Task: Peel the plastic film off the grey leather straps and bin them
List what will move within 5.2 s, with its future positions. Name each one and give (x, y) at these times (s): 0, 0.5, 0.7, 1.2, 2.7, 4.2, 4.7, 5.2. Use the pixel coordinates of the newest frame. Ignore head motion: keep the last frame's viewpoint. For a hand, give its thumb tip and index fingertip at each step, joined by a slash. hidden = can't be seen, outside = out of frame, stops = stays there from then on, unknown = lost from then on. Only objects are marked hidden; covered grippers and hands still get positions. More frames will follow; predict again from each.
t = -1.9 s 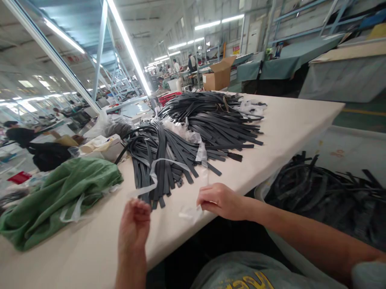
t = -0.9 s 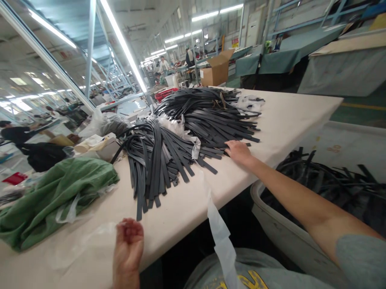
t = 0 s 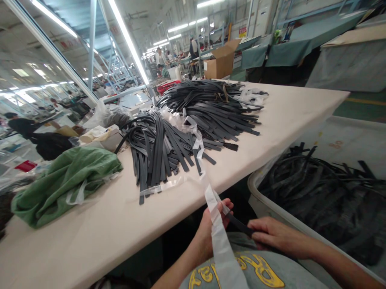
grey leather strap: (242, 227) (219, 226) (213, 222) (191, 209) (179, 241) (177, 232) (158, 226) (175, 240)
clear plastic film sleeve: (172, 185) (171, 179) (169, 181) (151, 191) (132, 227) (146, 230) (146, 225) (169, 238)
left hand: (221, 203)/(223, 202) (200, 195)/(201, 198) (197, 198)/(197, 200) (151, 200)/(154, 197) (172, 241)/(175, 234) (187, 236)/(190, 231) (186, 229)/(186, 227) (115, 221)/(124, 214)
right hand: (252, 238)/(255, 246) (295, 255)/(287, 250) (224, 235)/(214, 225) (199, 215)/(203, 225) (190, 244)/(198, 249) (210, 234)/(202, 226) (206, 239)/(194, 230) (209, 234)/(208, 245)

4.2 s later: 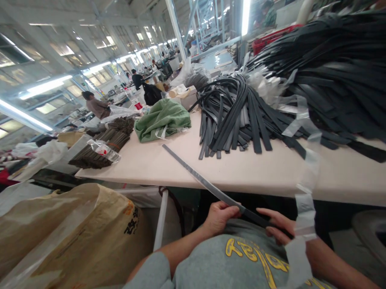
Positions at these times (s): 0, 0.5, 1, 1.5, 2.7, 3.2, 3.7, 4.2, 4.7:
grey leather strap: (226, 198) (218, 183) (228, 202) (234, 233) outside hidden hidden hidden hidden
clear plastic film sleeve: (202, 180) (209, 176) (224, 197) (233, 228) outside hidden hidden hidden hidden
long translucent plastic film sleeve: (305, 209) (305, 209) (305, 209) (305, 209) (305, 209) (305, 209) (313, 232) (320, 251) (293, 209)
left hand: (239, 208)/(240, 206) (246, 202)/(242, 201) (184, 160)/(191, 159) (238, 176)/(240, 175) (269, 216)/(265, 211) unknown
right hand: (263, 224)/(254, 211) (265, 224)/(254, 208) (275, 223)/(265, 231) (278, 186)/(263, 184) outside unknown

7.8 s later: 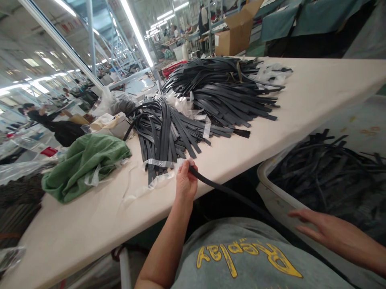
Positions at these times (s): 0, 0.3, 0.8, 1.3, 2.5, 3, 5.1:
grey leather strap: (250, 204) (208, 186) (211, 184) (208, 191) (189, 215) (183, 226) (203, 238)
long translucent plastic film sleeve: (157, 182) (162, 186) (156, 187) (155, 184) (149, 206) (152, 218) (198, 238)
left hand: (188, 158)/(188, 162) (202, 175)/(202, 176) (182, 172)/(186, 174) (180, 180)/(180, 182) (192, 220)/(195, 211) (195, 232)/(199, 223) (159, 186)/(164, 178)
right hand: (284, 219)/(274, 209) (207, 192)/(200, 183) (219, 191)/(215, 196) (222, 198)/(211, 186) (207, 214)/(196, 200) (211, 224)/(200, 212) (242, 193)/(235, 191)

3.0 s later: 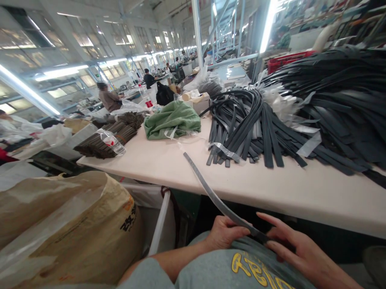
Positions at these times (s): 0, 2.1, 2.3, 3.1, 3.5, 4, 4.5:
grey leather strap: (232, 216) (274, 244) (278, 249) (341, 260) (322, 212) hidden hidden
long translucent plastic film sleeve: (208, 189) (268, 239) (273, 245) (340, 267) outside hidden hidden
clear plastic film sleeve: (226, 151) (226, 151) (226, 151) (228, 183) (247, 185) (252, 185) (248, 187)
left hand: (250, 231)/(251, 227) (236, 168)/(238, 165) (263, 186)/(266, 184) (257, 160)/(253, 157) (325, 244)/(305, 247) (325, 250)/(311, 237) (301, 220)/(298, 223)
right hand: (269, 240)/(255, 220) outside/(368, 242) (317, 194)/(293, 192) (342, 210)/(311, 208) (326, 220)/(304, 220) unknown

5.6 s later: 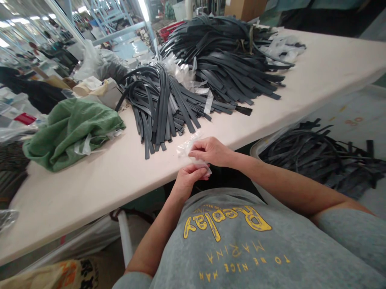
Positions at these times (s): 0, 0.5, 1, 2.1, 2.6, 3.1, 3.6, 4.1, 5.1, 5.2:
grey leather strap: hidden hidden hidden (163, 123) (189, 79) (236, 157) (188, 175) (193, 175) (186, 180) (179, 179)
clear plastic film sleeve: (192, 154) (129, 163) (73, 171) (105, 180) (104, 182) (115, 179) (124, 175) (120, 187) (155, 183) (157, 181)
right hand: (190, 157)/(193, 161) (206, 134)/(204, 135) (228, 112)/(229, 112) (168, 123)/(168, 124) (188, 91)/(178, 93) (228, 167)/(232, 173) (194, 177)/(199, 181) (200, 176)/(193, 168) (213, 176)/(203, 167) (201, 178)/(193, 168)

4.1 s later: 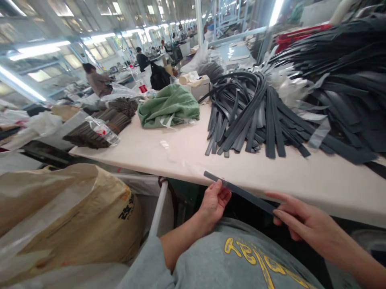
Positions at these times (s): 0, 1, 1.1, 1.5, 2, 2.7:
grey leather strap: (256, 201) (240, 198) (233, 192) (240, 198) (231, 191) (216, 208)
clear plastic film sleeve: (187, 165) (213, 180) (215, 180) (209, 178) (216, 182) (210, 202)
left hand: (223, 181)/(223, 184) (256, 206)/(255, 206) (257, 207)/(257, 206) (252, 204)/(252, 205) (251, 203)/(255, 207) (168, 145)/(171, 140)
right hand: (267, 209)/(257, 193) (282, 220)/(269, 201) (266, 211)/(255, 193) unknown

